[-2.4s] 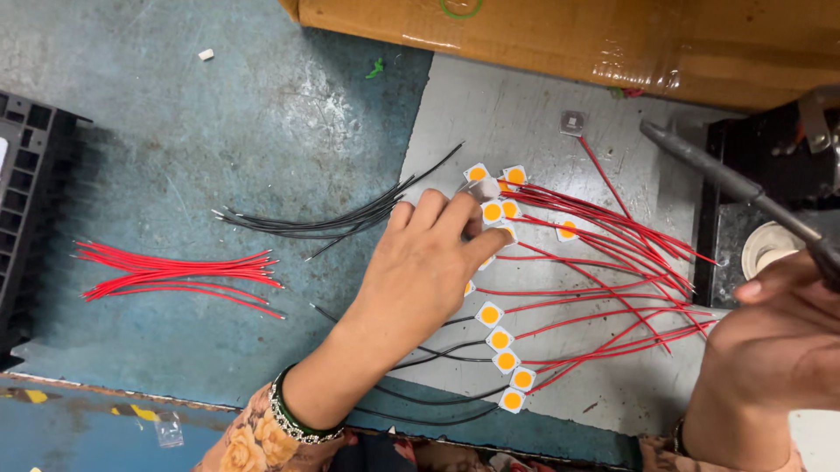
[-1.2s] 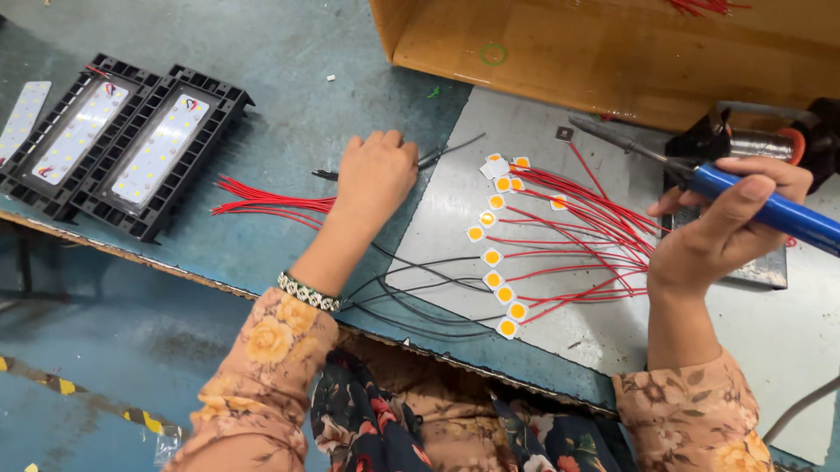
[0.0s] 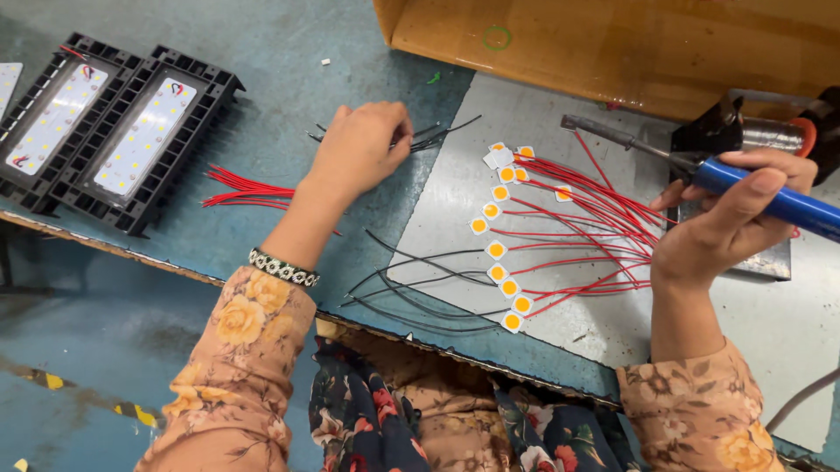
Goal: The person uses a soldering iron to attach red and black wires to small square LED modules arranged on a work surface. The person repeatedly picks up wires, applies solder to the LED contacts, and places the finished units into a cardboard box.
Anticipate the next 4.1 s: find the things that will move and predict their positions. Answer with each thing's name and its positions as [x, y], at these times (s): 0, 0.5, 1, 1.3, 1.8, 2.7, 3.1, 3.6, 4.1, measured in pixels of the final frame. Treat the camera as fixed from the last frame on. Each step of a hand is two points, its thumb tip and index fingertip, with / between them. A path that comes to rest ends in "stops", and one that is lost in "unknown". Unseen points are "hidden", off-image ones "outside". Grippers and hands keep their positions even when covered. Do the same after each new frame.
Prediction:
blue soldering iron: [715, 176] [690, 198] [685, 199] [673, 195] [603, 199] [559, 205] [556, 204] [551, 210] [558, 209]
black wire: hidden [420, 169] [404, 194] [414, 194] [397, 202] stops
left hand: [403, 139]/[401, 135] [455, 169]/[446, 164] [446, 199]/[443, 191] [455, 199]/[455, 195] [450, 208]/[449, 202] [441, 210]/[452, 199] stops
right hand: [767, 185]/[730, 172] [759, 212]/[717, 194] [749, 213]/[708, 199] [733, 186]/[696, 178] [612, 197]/[608, 184] [539, 196]/[550, 189] [537, 198]/[546, 188] [523, 201]/[538, 194] [533, 200]/[544, 195]

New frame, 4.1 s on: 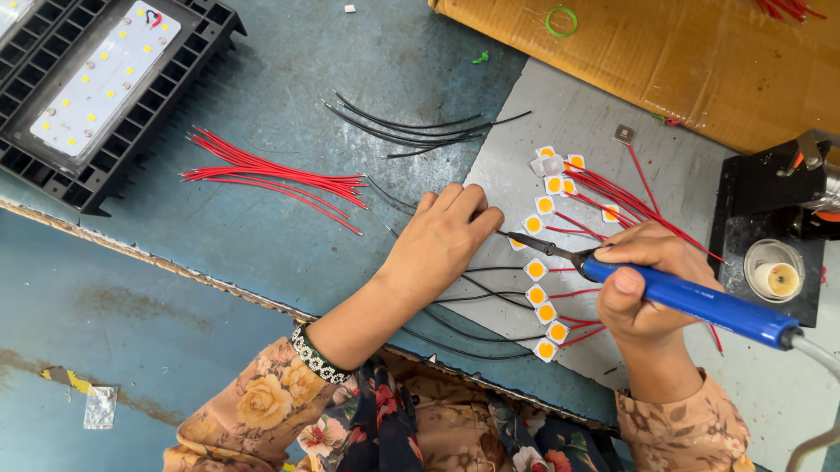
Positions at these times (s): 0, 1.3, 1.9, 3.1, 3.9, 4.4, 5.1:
blue soldering iron: [640, 282] [715, 281] [744, 258] [795, 277] [758, 292] [739, 277] [770, 288]
black wire: [430, 219] [419, 218] [426, 205] [445, 222] [438, 252] [449, 279] hidden
square LED module with red lead: [517, 240] [517, 240] [517, 240] [517, 240] [517, 240] [525, 280] [511, 293]
bunch of LED modules with red and black wires: [546, 312] [546, 312] [546, 312] [546, 312] [546, 312] [526, 328] [529, 343]
left hand: [479, 236]/[493, 221] [464, 222]/[473, 219] [448, 216]/[456, 211] [444, 220]/[446, 216] [431, 266]/[433, 239] [469, 282]/[467, 274] [435, 328]/[437, 321]
right hand: [620, 273]/[616, 252] [697, 274]/[698, 253] [692, 246]/[766, 213] [766, 276]/[798, 257] [753, 283]/[767, 274] [750, 289]/[760, 274] [770, 290]/[781, 278]

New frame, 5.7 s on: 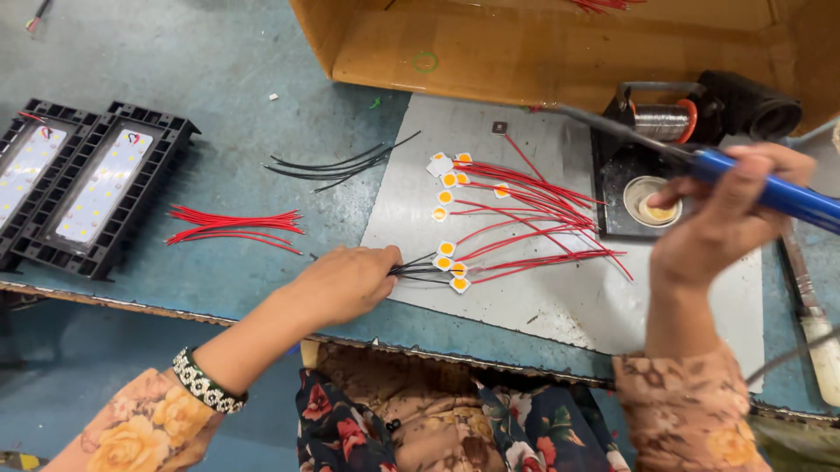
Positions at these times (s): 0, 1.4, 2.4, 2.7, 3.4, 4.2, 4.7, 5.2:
blue soldering iron: [715, 167] [717, 241] [764, 270] [751, 290] [725, 296] [703, 308] [721, 314] [726, 318]
bunch of LED modules with red and black wires: [453, 267] outside outside stops
square LED module with red lead: [440, 167] [440, 167] [441, 201] [443, 195] [447, 183] [440, 186] [430, 57] [461, 122]
left hand: [391, 283]/[386, 268] outside [443, 217]/[454, 190] [435, 233]/[445, 218] [438, 173]/[449, 162] [451, 195]/[456, 182] [449, 62]/[446, 49] [454, 128]/[471, 113]
right hand: [751, 171]/[732, 172] outside/[829, 259] [813, 297]/[788, 276] [796, 304]/[760, 286] [763, 316]/[736, 295] [735, 319]/[713, 301] [782, 345]/[751, 313] [784, 342]/[754, 307]

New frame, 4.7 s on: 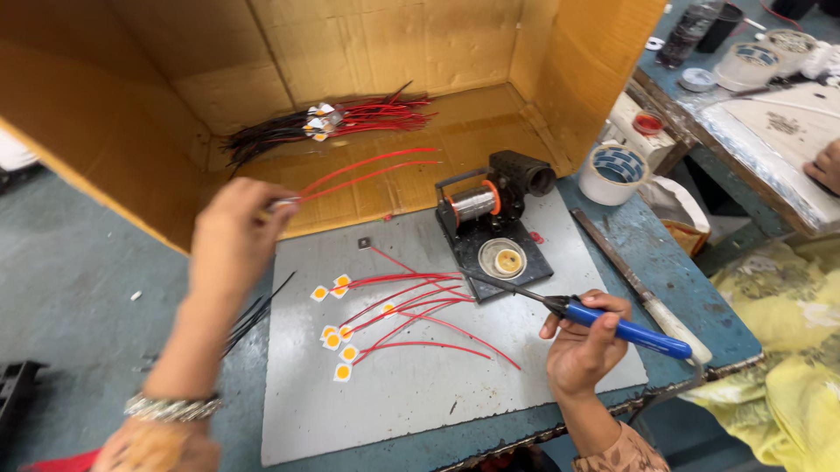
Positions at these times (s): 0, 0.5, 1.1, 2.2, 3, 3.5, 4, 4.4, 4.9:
square LED module with red lead: [283, 203] [338, 237] hidden hidden hidden hidden hidden hidden [330, 221]
square LED module with red lead: [364, 243] hidden hidden hidden hidden hidden [345, 251] [330, 246] [335, 249]
left hand: [294, 206]/[289, 198] [330, 246]/[339, 230] [381, 241]/[389, 234] [363, 237]/[372, 233] [351, 244]/[360, 240] [358, 254]/[367, 238] [356, 238]/[360, 228] [329, 243]/[329, 231] [329, 267]/[332, 255]
right hand: [619, 318]/[597, 301] [610, 317]/[590, 298] [603, 306]/[579, 292] [612, 294]/[590, 286] [613, 298]/[589, 293] [615, 298]/[594, 291] [610, 299]/[589, 290] [612, 299]/[590, 289] [614, 306]/[593, 294]

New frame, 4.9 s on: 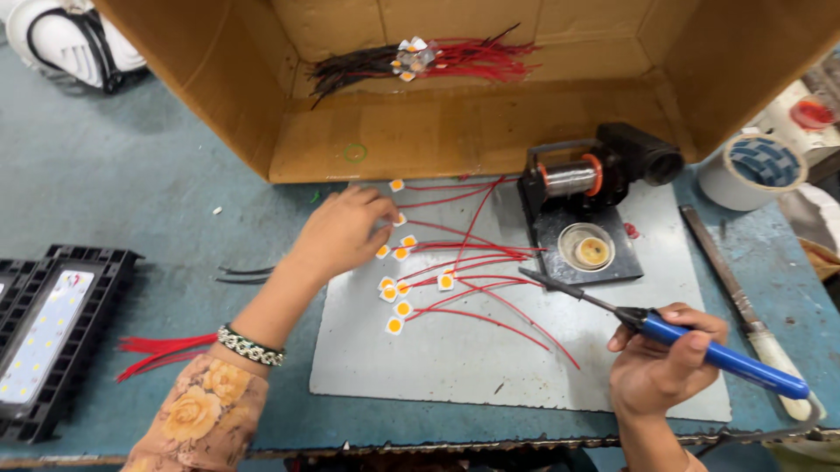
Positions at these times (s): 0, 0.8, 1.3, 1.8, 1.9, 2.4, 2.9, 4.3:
blue soldering iron: [659, 329] [649, 329] [656, 327] [636, 319] [633, 318] [633, 314] [649, 316] [663, 314]
square LED module with red lead: [398, 219] [392, 236] [402, 216] stops
square LED module with red lead: [446, 281] [446, 281] [446, 281] [446, 281] [446, 281] [443, 274] [455, 280] [395, 296]
square LED module with red lead: [395, 325] [395, 325] [395, 325] hidden hidden hidden hidden [417, 333]
left hand: [388, 236]/[392, 224] [389, 234]/[386, 226] [390, 232]/[395, 222] [429, 292]/[436, 280] [434, 283]/[440, 273] [443, 282]/[451, 270] [434, 291]/[443, 279] [402, 342]/[390, 323]
right hand: [701, 347]/[672, 325] [693, 346]/[669, 327] [701, 344]/[672, 329] [680, 327]/[658, 309] [670, 324]/[648, 309] [675, 321]/[651, 306] [689, 324]/[663, 313] [706, 332]/[682, 315]

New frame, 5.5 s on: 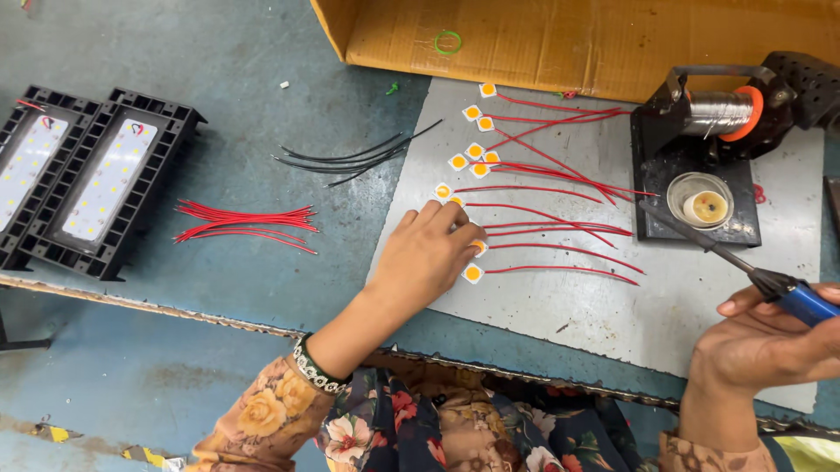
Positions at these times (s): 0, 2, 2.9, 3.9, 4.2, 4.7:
blue soldering iron: [794, 298] [696, 197] [667, 250] [558, 304] [553, 304] [547, 305]
left hand: [473, 249]/[475, 234] [354, 196]/[343, 183] [382, 162]/[378, 155] [442, 294]/[438, 286] stops
right hand: outside/[796, 305] [809, 289]/[759, 268] [727, 256]/[710, 232] [579, 325]/[571, 294] [565, 323]/[564, 292] [551, 317]/[552, 291]

